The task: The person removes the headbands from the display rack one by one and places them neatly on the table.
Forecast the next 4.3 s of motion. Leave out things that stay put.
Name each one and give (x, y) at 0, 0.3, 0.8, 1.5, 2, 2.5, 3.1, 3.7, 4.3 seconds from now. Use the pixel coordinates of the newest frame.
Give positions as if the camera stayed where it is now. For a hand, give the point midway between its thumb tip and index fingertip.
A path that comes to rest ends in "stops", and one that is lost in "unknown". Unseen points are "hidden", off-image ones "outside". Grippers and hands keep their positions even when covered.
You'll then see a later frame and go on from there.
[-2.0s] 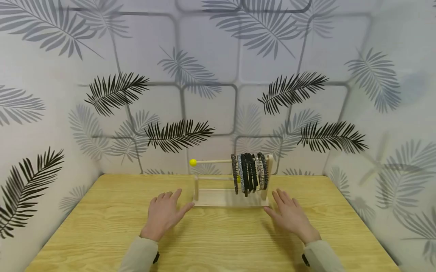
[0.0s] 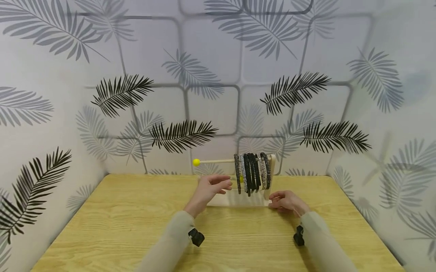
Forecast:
dark grey studded headband: (238, 172) (238, 172) (237, 172) (235, 173) (226, 173) (216, 171) (207, 169) (202, 167) (201, 166)
left hand: (231, 175) (235, 173) (239, 166) (239, 166) (229, 166) (219, 164) (209, 161) (200, 158) (194, 157)

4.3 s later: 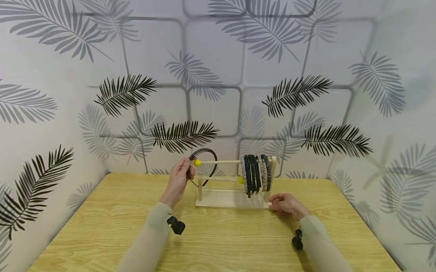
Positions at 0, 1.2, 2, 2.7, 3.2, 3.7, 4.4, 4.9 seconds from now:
dark grey studded headband: (202, 166) (192, 170) (172, 177) (170, 178) (162, 184) (150, 186) (136, 186) (126, 186)
left hand: (195, 157) (190, 165) (174, 171) (174, 178) (171, 184) (161, 189) (150, 189) (140, 189)

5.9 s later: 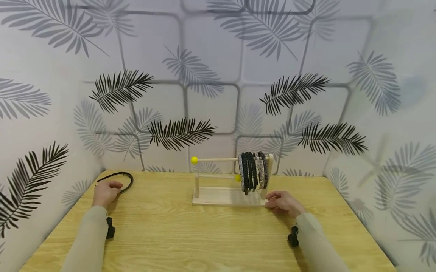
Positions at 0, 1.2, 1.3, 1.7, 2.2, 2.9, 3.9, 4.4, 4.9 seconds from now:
left hand: (130, 183) (163, 176) (166, 176) (173, 175) (180, 175) (196, 176) (213, 174) (220, 172) (228, 174)

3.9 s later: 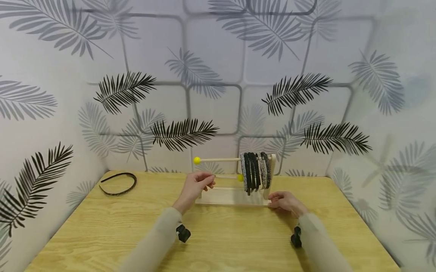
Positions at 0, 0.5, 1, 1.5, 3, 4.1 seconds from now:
silver-blue rhinestone headband: (244, 171) (244, 171) (244, 171) (244, 171) (241, 171) (224, 169)
left hand: (216, 174) (222, 172) (230, 174) (238, 172) (245, 168) (225, 164)

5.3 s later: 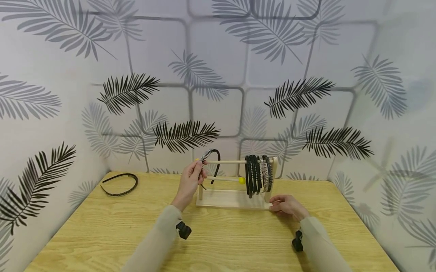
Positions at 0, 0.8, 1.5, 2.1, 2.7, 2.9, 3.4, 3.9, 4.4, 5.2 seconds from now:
silver-blue rhinestone headband: (210, 167) (200, 164) (189, 165) (178, 170) (175, 169) (174, 170) (170, 173) (165, 178) (162, 180) (154, 184)
left hand: (207, 161) (198, 158) (192, 161) (183, 166) (182, 170) (181, 170) (179, 171) (177, 174) (176, 179) (171, 184)

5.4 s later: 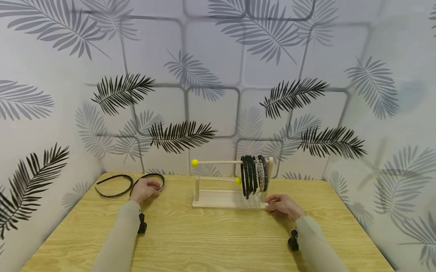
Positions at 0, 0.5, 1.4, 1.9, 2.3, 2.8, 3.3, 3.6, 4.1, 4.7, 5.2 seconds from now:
left hand: (166, 185) (165, 185) (165, 179) (171, 176) (176, 174) (183, 169) (192, 171) (198, 173) (209, 175) (221, 174) (230, 173)

